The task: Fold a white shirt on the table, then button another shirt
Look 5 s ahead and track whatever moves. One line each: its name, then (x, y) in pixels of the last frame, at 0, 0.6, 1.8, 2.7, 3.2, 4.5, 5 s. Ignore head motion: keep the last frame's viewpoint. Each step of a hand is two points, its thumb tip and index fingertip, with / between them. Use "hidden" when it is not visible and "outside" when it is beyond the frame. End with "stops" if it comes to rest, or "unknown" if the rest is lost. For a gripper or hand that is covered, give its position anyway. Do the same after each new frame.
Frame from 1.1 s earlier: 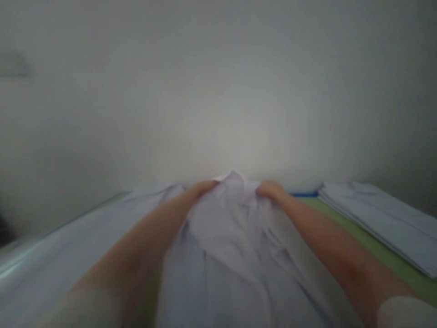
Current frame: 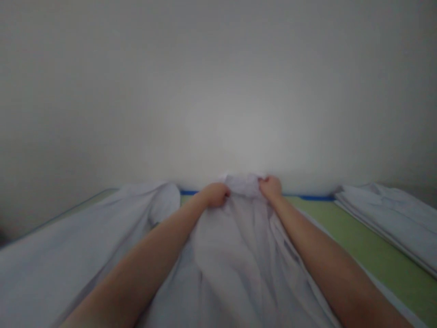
white long-sleeved button-up shirt: (242, 264) (246, 259) (247, 258) (251, 256) (252, 255) (253, 250) (254, 249)
left hand: (225, 201)/(229, 200) (247, 184)/(248, 186) (249, 181)/(245, 184) (251, 180)/(249, 179) (252, 179)/(250, 178) (256, 175)/(253, 177) (253, 176)/(256, 170)
right hand: (259, 179)/(261, 186) (246, 180)/(248, 183) (251, 179)/(249, 181) (254, 178)/(253, 181) (257, 178)/(253, 179) (256, 176)/(256, 178) (256, 176)/(256, 175)

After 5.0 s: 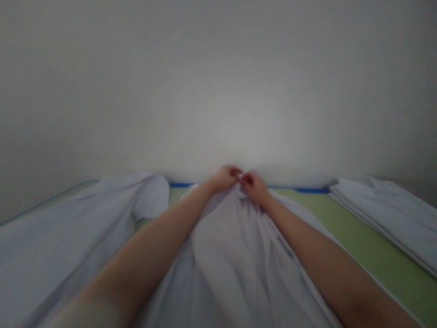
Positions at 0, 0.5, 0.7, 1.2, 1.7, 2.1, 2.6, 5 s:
white long-sleeved button-up shirt: (238, 262) (238, 260) (239, 259) (238, 254) (240, 257) (241, 258) (242, 256) (246, 258)
left hand: (239, 180)/(242, 175) (240, 175)/(241, 170) (240, 171)/(240, 167) (234, 166)/(233, 163) (224, 201)/(226, 197) (236, 202)/(234, 202) (242, 195)/(238, 197) (250, 192)/(249, 196)
right hand: (242, 181)/(242, 179) (242, 180)/(241, 171) (239, 183)/(243, 176) (245, 176)/(249, 181) (246, 188)/(252, 191) (253, 196)/(253, 196) (251, 179)/(253, 182) (253, 193)/(252, 193)

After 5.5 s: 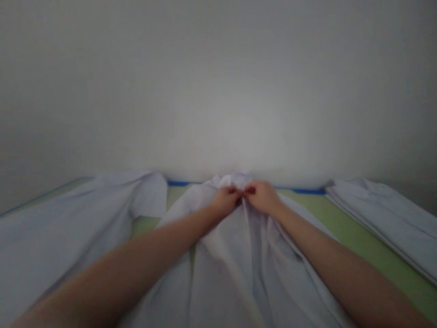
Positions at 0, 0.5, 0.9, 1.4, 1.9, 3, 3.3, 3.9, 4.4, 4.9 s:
white long-sleeved button-up shirt: (237, 264) (238, 263) (238, 263) (238, 263) (239, 265) (243, 266) (244, 266) stops
right hand: (244, 194)/(246, 196) (248, 193)/(248, 193) (251, 197)/(252, 194) (262, 203)/(262, 204) (260, 199)/(259, 203) (266, 224)/(270, 224) (272, 223)/(272, 224) (261, 219)/(261, 223) (264, 216)/(267, 222) (266, 211)/(267, 219)

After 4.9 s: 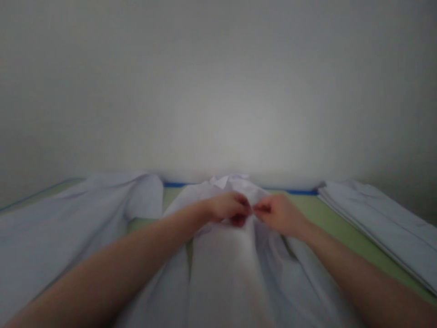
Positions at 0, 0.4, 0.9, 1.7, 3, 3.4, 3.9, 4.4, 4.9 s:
left hand: (252, 215)/(247, 217) (254, 213)/(249, 216) (251, 213)/(248, 215) (239, 189)/(235, 194) (235, 256)/(235, 239) (242, 247)/(243, 246) (250, 243)/(248, 243) (256, 220)/(249, 224) (257, 224)/(248, 228)
right hand: (257, 213)/(258, 220) (253, 213)/(252, 217) (256, 217)/(258, 216) (255, 220)/(261, 224) (259, 216)/(266, 220) (264, 227)/(269, 229) (267, 222)/(271, 226) (262, 215)/(267, 220) (261, 222)/(266, 225)

